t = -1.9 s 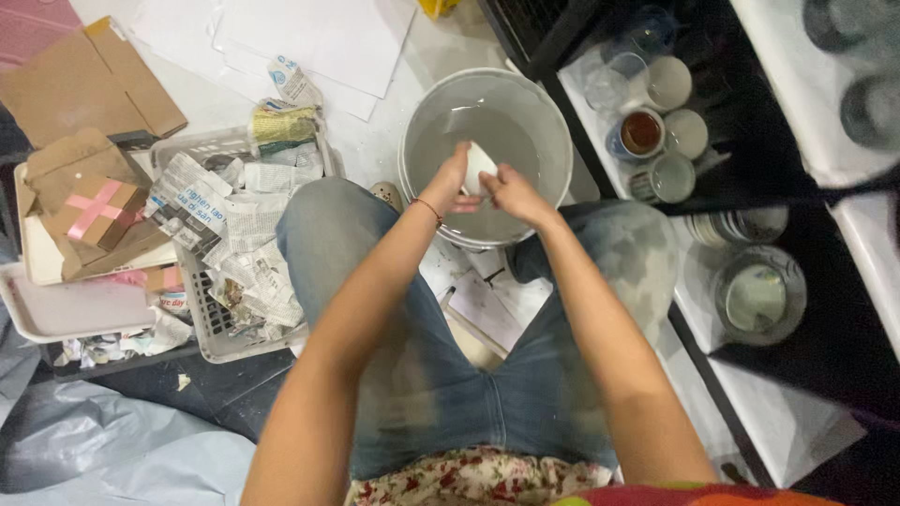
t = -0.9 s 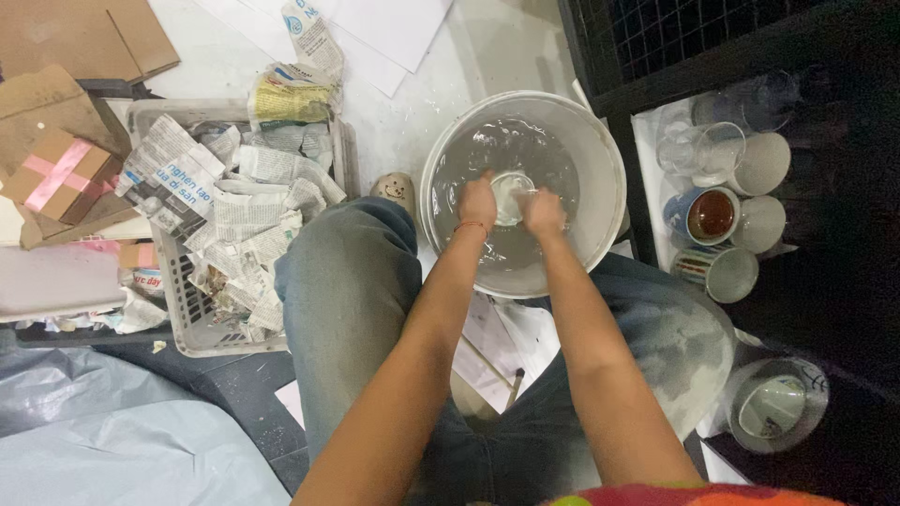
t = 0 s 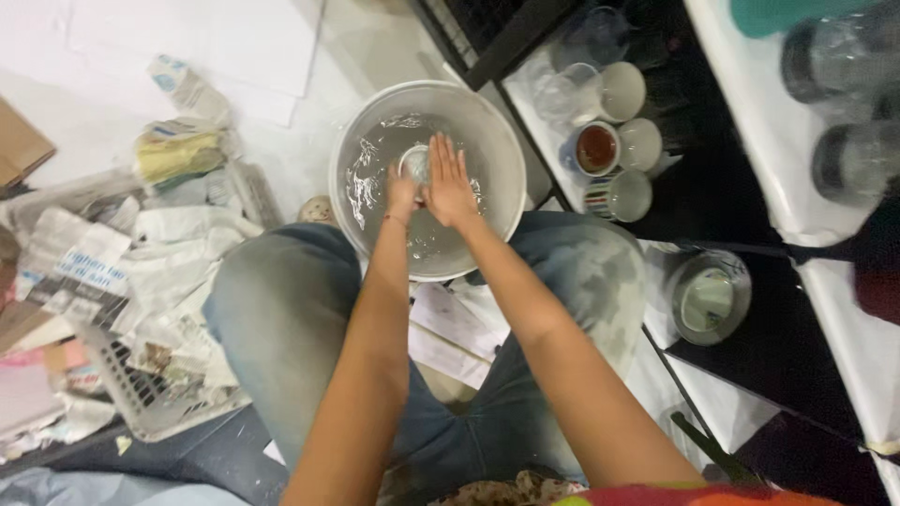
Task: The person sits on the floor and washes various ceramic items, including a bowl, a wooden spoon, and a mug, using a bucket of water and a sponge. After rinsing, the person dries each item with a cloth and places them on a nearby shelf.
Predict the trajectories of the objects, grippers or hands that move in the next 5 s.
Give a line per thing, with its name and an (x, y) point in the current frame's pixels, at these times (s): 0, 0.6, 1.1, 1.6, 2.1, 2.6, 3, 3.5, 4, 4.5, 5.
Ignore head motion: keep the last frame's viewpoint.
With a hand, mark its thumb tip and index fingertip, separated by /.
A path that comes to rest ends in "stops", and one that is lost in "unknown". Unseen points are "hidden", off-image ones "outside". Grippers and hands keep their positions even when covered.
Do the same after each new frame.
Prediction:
pale green ceramic bowl: (418, 166) (407, 180) (415, 181) (411, 174) (417, 180) (442, 164) (442, 186) (623, 252) (518, 285) (492, 260) (466, 280)
dark maroon cloth: (879, 292) (879, 292) (879, 292) (879, 292) (879, 292) (879, 292) (879, 292) outside (531, 285) (522, 254) (647, 309)
left hand: (405, 164)/(398, 158) (398, 170)/(400, 175) (422, 171)/(416, 166) (403, 179)/(407, 184) (402, 164)/(412, 178) (411, 136)/(422, 140) (413, 175)/(445, 155) (557, 243)/(620, 202) (502, 261)/(533, 226) (492, 301)/(492, 243) (391, 271)/(461, 231)
right hand: (423, 183)/(431, 140) (406, 215)/(399, 199) (431, 165)/(418, 170) (406, 201)/(407, 197) (414, 192)/(414, 185) (464, 130)/(456, 155) (468, 313)/(468, 295) outside (540, 335)/(530, 324) (562, 223)/(525, 218) (746, 321)/(762, 283)

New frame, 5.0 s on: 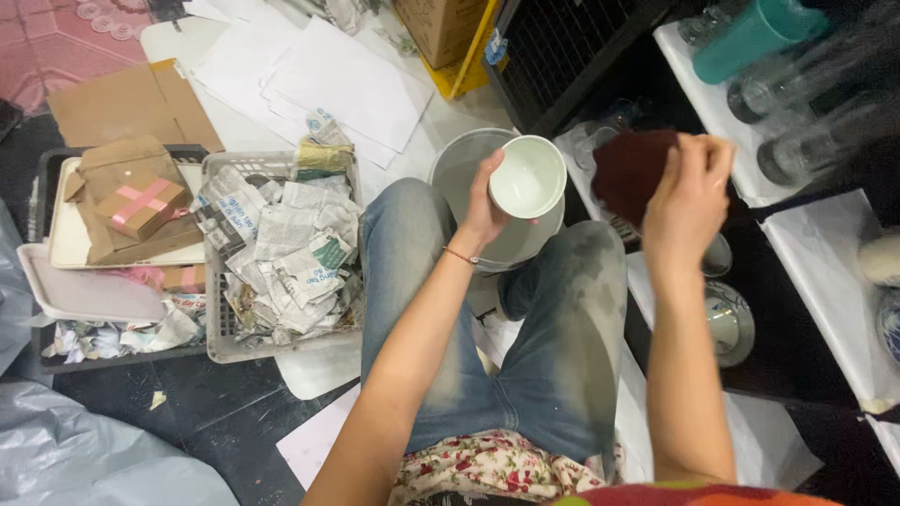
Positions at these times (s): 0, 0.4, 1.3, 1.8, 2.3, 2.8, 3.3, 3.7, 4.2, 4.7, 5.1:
pale green ceramic bowl: (527, 177) (526, 172) (546, 184) (529, 186) (549, 189) (550, 154) (542, 160) (531, 166) (518, 174) (521, 181) (570, 210)
dark maroon cloth: (630, 174) (594, 153) (557, 187) (546, 183) (555, 187) (567, 158) (557, 168) (530, 197) (530, 180) (537, 187) (590, 213)
left hand: (492, 151)/(529, 152) (490, 149)/(530, 154) (537, 200)/(530, 168) (520, 192)/(518, 176) (541, 191)/(525, 152) (493, 155)/(522, 161) (551, 186)/(523, 145) (524, 198)/(528, 183) (505, 187)/(508, 161) (513, 198)/(514, 175) (568, 250)/(564, 196)
right hand: (674, 150)/(680, 138) (621, 107)/(608, 79) (589, 186)/(593, 156) (567, 181)/(572, 174) (585, 170)/(563, 131) (583, 174)/(589, 131) (571, 188)/(589, 140) (554, 190)/(551, 170) (541, 202)/(543, 167) (546, 208)/(570, 171) (595, 233)/(615, 184)

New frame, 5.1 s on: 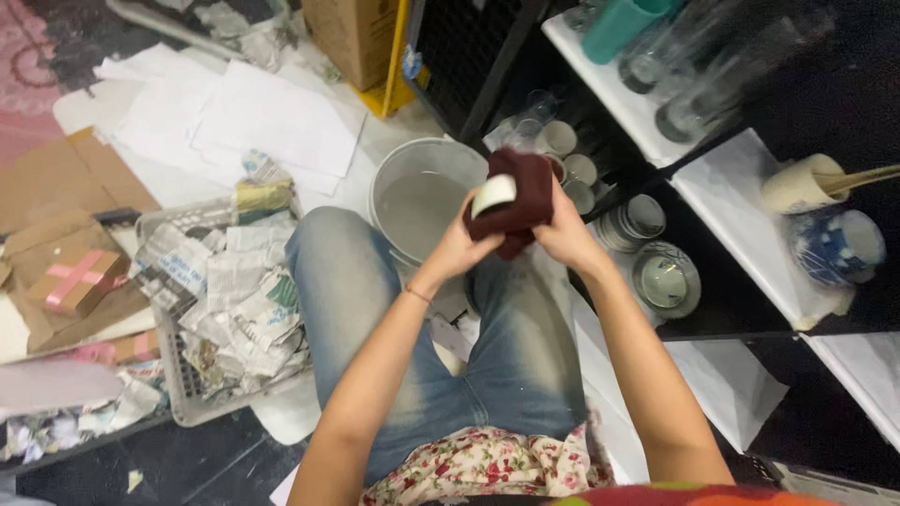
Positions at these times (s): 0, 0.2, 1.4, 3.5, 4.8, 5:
pale green ceramic bowl: (499, 197) (575, 224) (720, 170) (739, 154) stops
dark maroon cloth: (522, 197) (589, 239) (696, 245) (658, 247) (854, 334) (854, 334)
pale yellow soup spoon: (858, 179) (858, 179) (858, 179) (856, 229) outside (886, 363)
left hand: (504, 234)/(489, 185) (557, 243)/(556, 211) (710, 171)/(664, 165) (762, 257)/(779, 199) (878, 362)/outside (798, 327)/(816, 340)
right hand: (525, 214)/(530, 164) (603, 243)/(610, 205) (714, 258)/(728, 222) outside outside (865, 379)/(882, 378)

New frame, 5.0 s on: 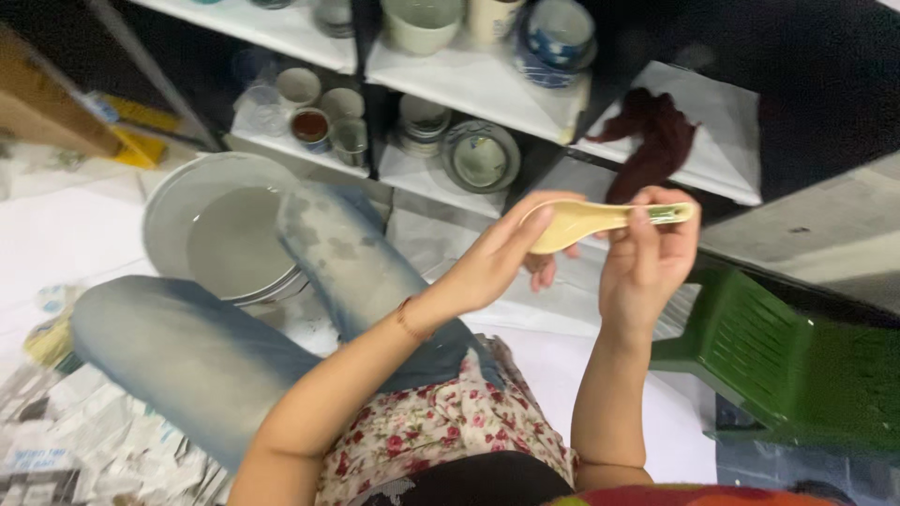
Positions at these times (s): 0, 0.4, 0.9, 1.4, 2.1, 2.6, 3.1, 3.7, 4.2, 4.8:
pale yellow soup spoon: (602, 219) (369, 196) (233, 205) (287, 250) (311, 261) (305, 257) (313, 259) (308, 267) (319, 269) (315, 265)
left hand: (544, 207)/(582, 200) (294, 197)/(356, 189) (198, 191)/(204, 200) (287, 255)/(287, 252) (306, 262)/(301, 260) (308, 254)/(312, 257) (299, 248)/(321, 261) (306, 260)/(312, 273) (318, 280)/(319, 276) (318, 270)/(323, 271)
right hand: (644, 212)/(659, 201) (399, 184)/(411, 176) (252, 208)/(248, 209) (299, 246)/(314, 250) (312, 261)/(312, 266) (307, 254)/(301, 246) (317, 252)/(311, 249) (300, 261)/(312, 264) (321, 263)/(335, 262) (315, 261)/(326, 253)

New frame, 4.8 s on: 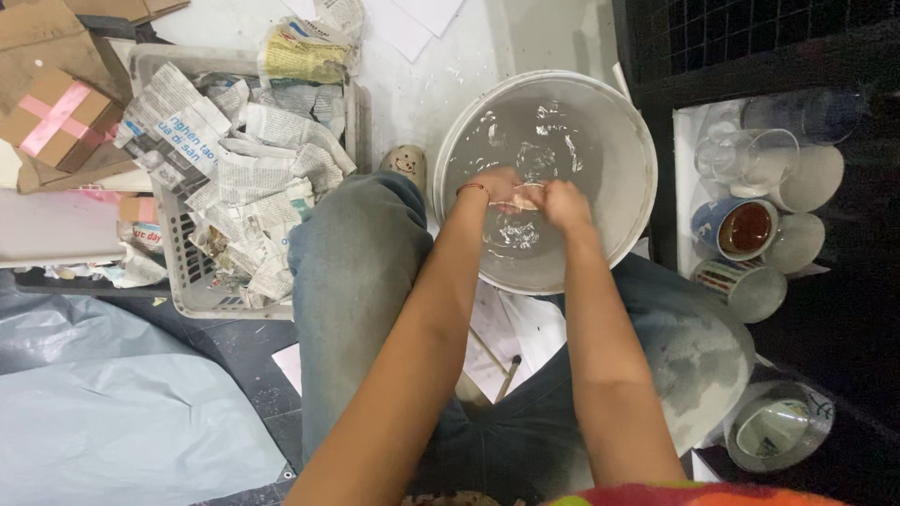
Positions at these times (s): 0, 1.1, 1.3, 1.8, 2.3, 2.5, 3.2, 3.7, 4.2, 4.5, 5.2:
pale yellow soup spoon: (523, 198) (526, 168) (528, 165) (527, 175) (526, 173) (527, 160) (530, 178) (539, 161) (562, 157) (567, 138) (695, 195)
left hand: (517, 200)/(518, 201) (508, 176)/(511, 176) (514, 169)/(511, 175) (534, 171)/(539, 176) (518, 161)/(510, 170) (519, 158)/(521, 159) (538, 167)/(539, 183) (537, 176)/(534, 184) (497, 190)/(498, 195) (517, 159)/(520, 153) (588, 207)/(580, 200)
right hand: (526, 193)/(540, 191) (539, 167)/(534, 169) (545, 157)/(536, 167) (542, 154)/(538, 146) (538, 157)/(536, 165) (526, 161)/(534, 159) (541, 153)/(542, 160) (544, 152)/(548, 140) (579, 140)/(582, 134) (598, 125)/(599, 112) (761, 189)/(762, 168)

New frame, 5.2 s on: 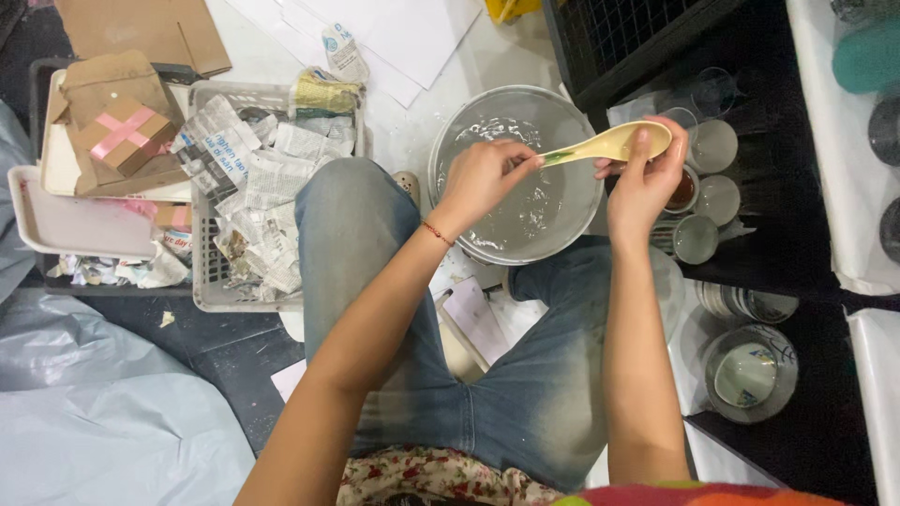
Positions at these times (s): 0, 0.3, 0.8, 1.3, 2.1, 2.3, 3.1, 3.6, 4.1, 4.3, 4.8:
pale yellow soup spoon: (605, 145) (599, 146) (595, 144) (568, 162) (547, 173) (569, 170) (611, 170) outside outside outside hidden
left hand: (534, 164)/(529, 164) (534, 166)/(535, 168) (550, 167)/(545, 178) (546, 166)/(538, 164) (535, 171)/(525, 174) (557, 168)/(551, 165) (587, 178)/(586, 167) outside outside outside outside
right hand: (643, 131)/(643, 122) (642, 130)/(637, 118) (629, 126)/(625, 117) (569, 153)/(583, 146) (567, 171)/(559, 158) (575, 181)/(576, 156) (637, 293)/(676, 239) outside outside outside outside

